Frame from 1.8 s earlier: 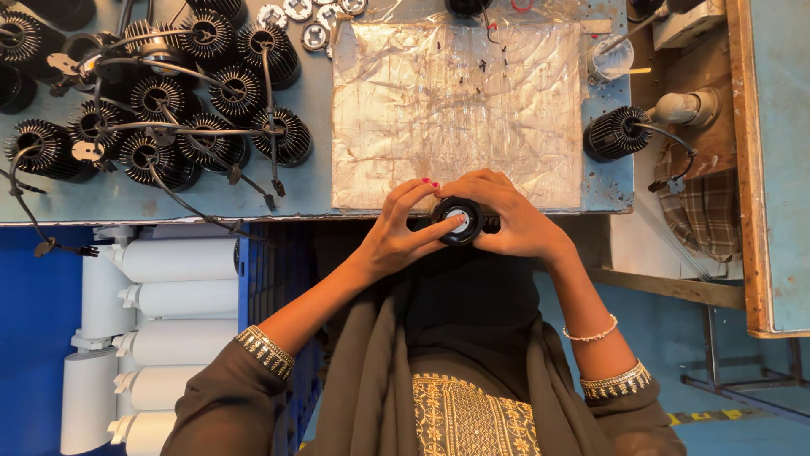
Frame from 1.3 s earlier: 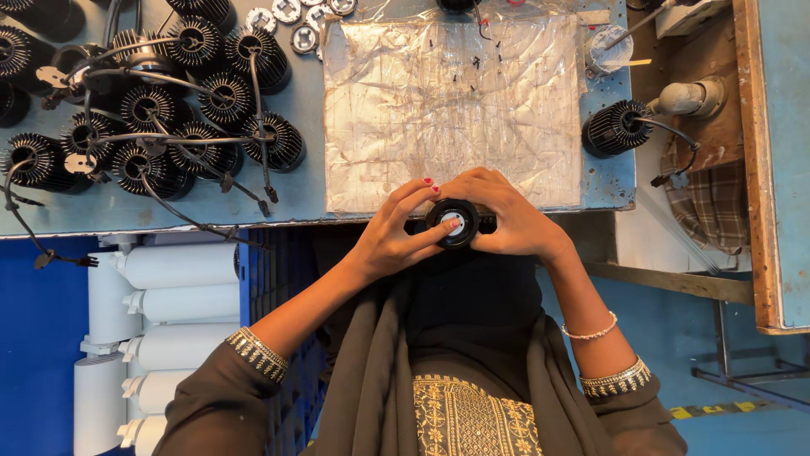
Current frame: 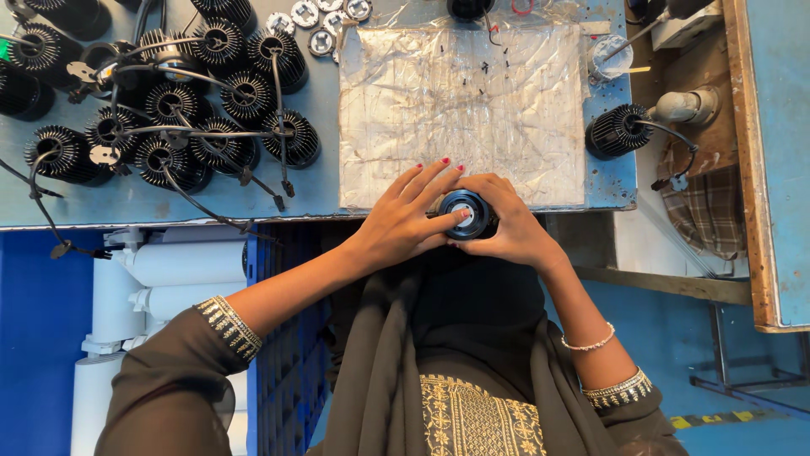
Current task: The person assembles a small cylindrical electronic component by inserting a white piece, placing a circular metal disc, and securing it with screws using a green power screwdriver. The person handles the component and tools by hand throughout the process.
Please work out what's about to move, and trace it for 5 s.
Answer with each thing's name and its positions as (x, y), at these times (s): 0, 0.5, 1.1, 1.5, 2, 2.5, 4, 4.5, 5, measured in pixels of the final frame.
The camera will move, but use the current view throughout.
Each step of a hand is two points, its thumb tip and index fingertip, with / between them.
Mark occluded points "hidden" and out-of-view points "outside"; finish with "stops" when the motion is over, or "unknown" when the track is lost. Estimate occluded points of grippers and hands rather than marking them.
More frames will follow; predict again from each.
small black screw: hidden hidden hidden hidden hidden hidden (485, 62) (498, 171) (474, 210)
right hand: (460, 246)/(456, 187) (464, 249)/(455, 196) (462, 248)/(460, 203) (459, 249)/(458, 200) (460, 252)/(469, 193) (460, 250)/(481, 193) (484, 68)/(492, 62) (506, 170)/(505, 161) (482, 212)/(484, 202)

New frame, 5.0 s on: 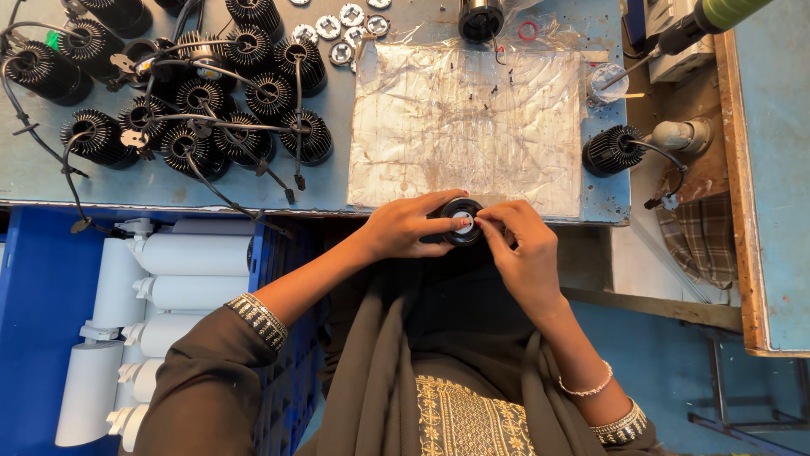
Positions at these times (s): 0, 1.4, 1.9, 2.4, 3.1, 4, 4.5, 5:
black cylindrical lamp housing with white insert: (462, 222) (464, 215) (468, 211) (472, 209) stops
green power screwdriver: (719, 13) (719, 13) (730, 18) (723, 118) (657, 118) (655, 145) (651, 113) (615, 85)
left hand: (448, 247)/(469, 222) (453, 238)/(473, 213) (455, 237)/(470, 212) (463, 237)/(473, 209) stops
right hand: (482, 222)/(484, 212) (533, 179)/(587, 152) outside outside/(695, 109) (780, 199)/(600, 138) (738, 234)/(594, 145) (699, 196)/(574, 126) (667, 167)/(550, 123)

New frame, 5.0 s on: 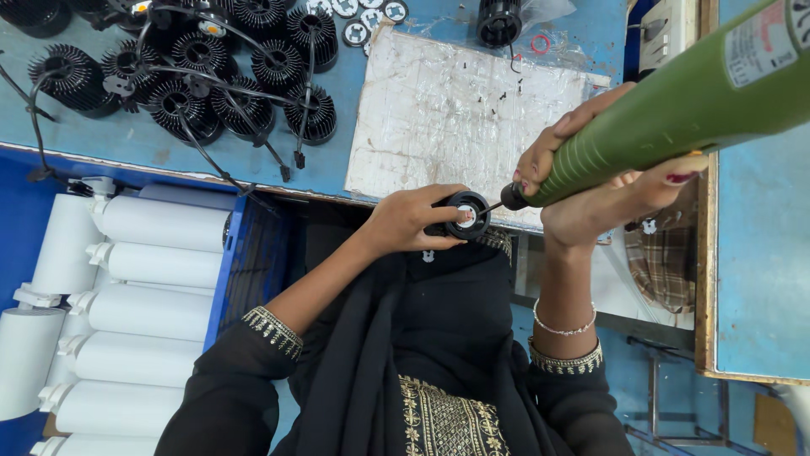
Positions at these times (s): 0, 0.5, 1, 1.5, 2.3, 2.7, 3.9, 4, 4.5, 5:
black cylindrical lamp housing with white insert: (466, 217) (465, 216) (465, 215) (465, 215) (460, 204) (466, 149) (503, 151) stops
green power screwdriver: (677, 108) (689, 134) (689, 145) (700, 153) (799, 156) outside (808, 228) (809, 225) outside outside
left hand: (458, 241)/(466, 215) (457, 241)/(463, 216) (458, 241)/(465, 216) (456, 242)/(464, 216) (473, 231)/(461, 197) (464, 181)/(459, 143) (486, 84)/(479, 79) (487, 81)/(481, 78) (483, 79)/(483, 74) (509, 248)/(528, 222)
right hand: (695, 191)/(571, 138) (705, 222)/(585, 151) (712, 234)/(592, 155) (714, 241)/(596, 161) outside/(698, 177) outside/(694, 216) outside/(687, 241) outside/(688, 239) outside/(709, 225) outside/(745, 216)

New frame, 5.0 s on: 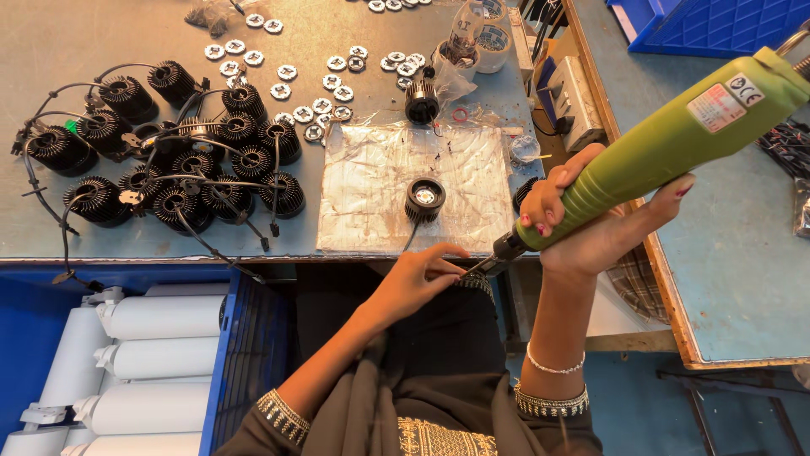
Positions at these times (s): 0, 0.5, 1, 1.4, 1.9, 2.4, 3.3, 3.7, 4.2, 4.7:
green power screwdriver: (658, 149) (651, 156) (645, 154) (646, 151) (573, 61) (523, 51) (574, 60) (587, 75) (591, 80) (586, 83)
left hand: (455, 277)/(464, 252) (456, 293)/(464, 260) (456, 289)/(459, 256) (454, 288)/(461, 248) (437, 188)/(446, 137) (417, 187)/(440, 142) (433, 196)/(433, 192) (427, 196)/(431, 196) (425, 175)/(423, 170) (425, 185)/(425, 182)
right hand: (705, 197)/(576, 192) (692, 204)/(568, 198) (682, 201)/(565, 196) (685, 198)/(565, 203) (610, 90)/(520, 87) (553, 74)/(486, 73) (607, 97)/(527, 85) (621, 110)/(539, 101) (615, 121)/(532, 116) (612, 123)/(531, 119)

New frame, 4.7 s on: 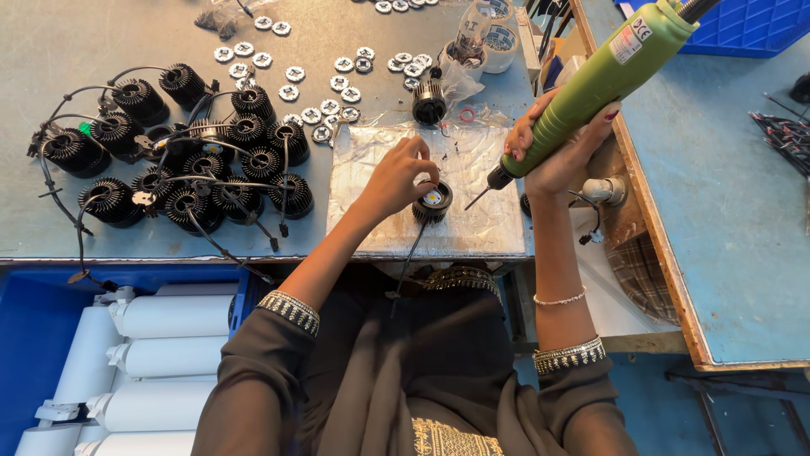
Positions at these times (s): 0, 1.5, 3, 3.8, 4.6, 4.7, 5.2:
green power screwdriver: (595, 84) (528, 68) (497, 69) (508, 72) (497, 75) stops
left hand: (432, 188)/(432, 185) (441, 227)/(429, 204) stops
right hand: (622, 123)/(539, 120) (561, 102)/(490, 93) (538, 81)/(465, 95) (545, 85)/(468, 98) (537, 88)/(461, 103) (537, 88)/(462, 103) (540, 75)/(464, 100)

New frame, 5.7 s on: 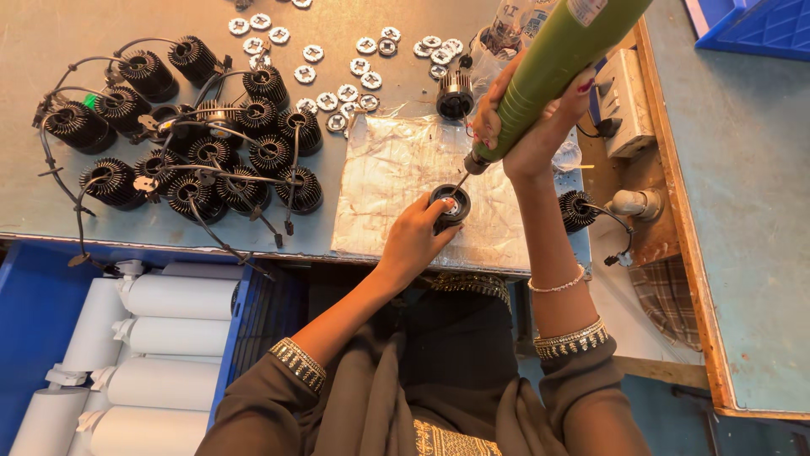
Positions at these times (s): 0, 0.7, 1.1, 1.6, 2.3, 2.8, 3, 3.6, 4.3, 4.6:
black cylindrical lamp housing with white insert: (449, 205) (448, 207) (448, 210) (450, 214) (452, 223) (453, 229) (452, 233) (451, 235) (450, 244) (451, 253)
green power screwdriver: (551, 66) (531, 70) (539, 80) (555, 87) (564, 98) (572, 91) (592, 78) stops
left hand: (457, 228)/(450, 202) (455, 230)/(448, 204) (444, 235)/(448, 209) (456, 240)/(452, 213) (451, 251)/(453, 223) (451, 257)/(454, 228) (450, 258)/(449, 233) (447, 260)/(448, 239) (443, 268)/(445, 245) (444, 274)/(448, 253)
right hand: (597, 84)/(500, 104) (582, 85)/(493, 101) (585, 76)/(496, 90) (603, 83)/(516, 104) (656, 94)/(556, 95) (578, 122)/(659, 80) (479, 214)/(484, 202) (460, 240)/(468, 235) (485, 225)/(491, 209) (479, 273)/(478, 244)

